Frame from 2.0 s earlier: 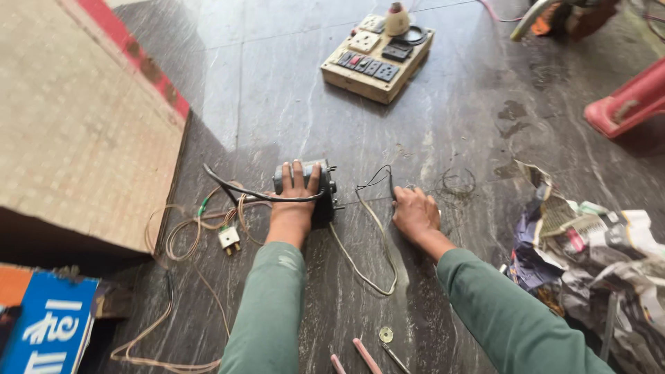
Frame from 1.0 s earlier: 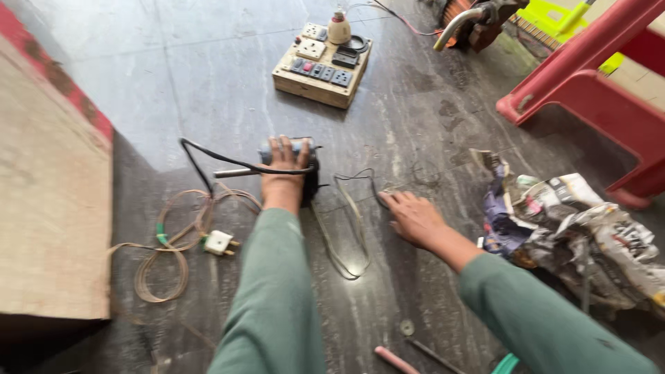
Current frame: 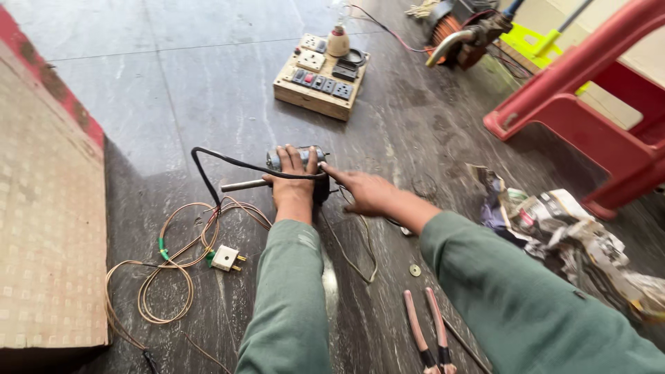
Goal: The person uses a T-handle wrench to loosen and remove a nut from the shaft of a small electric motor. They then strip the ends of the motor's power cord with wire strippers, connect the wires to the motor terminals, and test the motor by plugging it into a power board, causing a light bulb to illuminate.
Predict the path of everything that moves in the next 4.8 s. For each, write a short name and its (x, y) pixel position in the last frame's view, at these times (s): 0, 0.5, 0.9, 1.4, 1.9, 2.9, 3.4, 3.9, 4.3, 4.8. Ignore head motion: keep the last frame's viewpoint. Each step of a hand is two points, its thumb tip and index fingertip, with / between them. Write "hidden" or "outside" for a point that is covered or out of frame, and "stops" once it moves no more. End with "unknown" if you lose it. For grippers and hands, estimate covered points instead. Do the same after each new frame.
small black and grey electric motor: (300, 173) (289, 150) (283, 142) (291, 144) (298, 143) (298, 124) (303, 117) (301, 123) stops
left hand: (306, 176)/(313, 146) (295, 163)/(301, 127) (289, 149)/(294, 119) (297, 157)/(304, 126) (307, 150)/(316, 124) (310, 147)/(299, 111) (309, 159)/(310, 124) (273, 209)/(256, 210) (257, 211)/(255, 202) (261, 223)/(263, 207)
right hand: (343, 213)/(321, 160) (325, 179)/(315, 135) (313, 171)/(313, 130) (321, 179)/(316, 130) (328, 184)/(322, 133) (336, 157)/(325, 113) (345, 174)/(327, 153) (336, 168)/(340, 161) (337, 112)/(324, 87) (329, 122)/(322, 92)

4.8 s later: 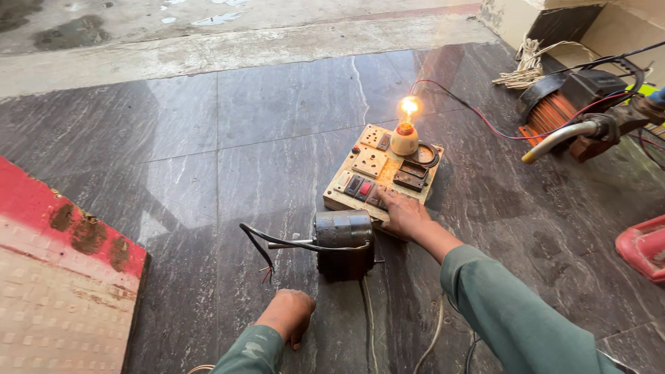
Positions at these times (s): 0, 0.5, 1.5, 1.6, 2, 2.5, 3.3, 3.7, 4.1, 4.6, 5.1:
beige power cord with white plug and green tape: (203, 369) (203, 369) (203, 369) (203, 369) (203, 369) (203, 369) outside outside (291, 333) (310, 330) (330, 356)
left hand: (293, 347)/(300, 319) (296, 348)/(298, 328) (376, 311)/(396, 290) (377, 303)/(388, 282) (358, 319)/(371, 307) outside outside (326, 300)/(317, 307) (297, 337)/(301, 287) (280, 321)/(287, 323) (311, 321)/(317, 322)
right hand: (384, 224)/(378, 188) (381, 232)/(376, 190) (382, 232)/(376, 189) (382, 232)/(377, 190) (384, 237)/(378, 194) (384, 237)/(378, 192) (404, 232)/(405, 182) (340, 230)/(343, 227) (326, 317)/(296, 275) (339, 358)/(328, 329) (316, 334)/(328, 303)

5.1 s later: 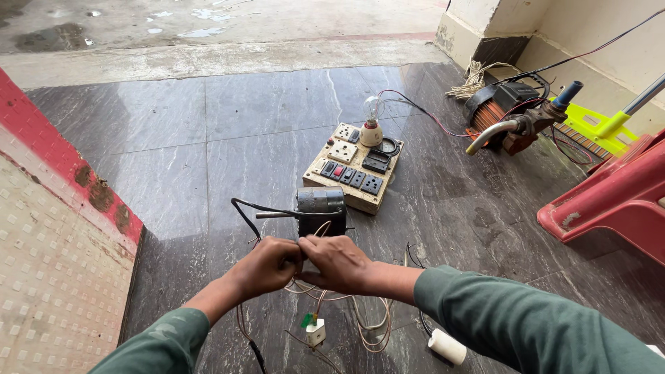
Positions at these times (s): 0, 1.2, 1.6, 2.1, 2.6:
beige power cord with white plug and green tape: (310, 286) (349, 283) (327, 233) (315, 261) (383, 297)
left hand: (294, 265)/(298, 266) (356, 193)/(362, 212) (334, 67)/(360, 75) unknown
right hand: (298, 276)/(307, 251) (402, 151)/(406, 163) (327, 221)/(331, 179) (259, 242)/(240, 230) (363, 194)/(357, 206)

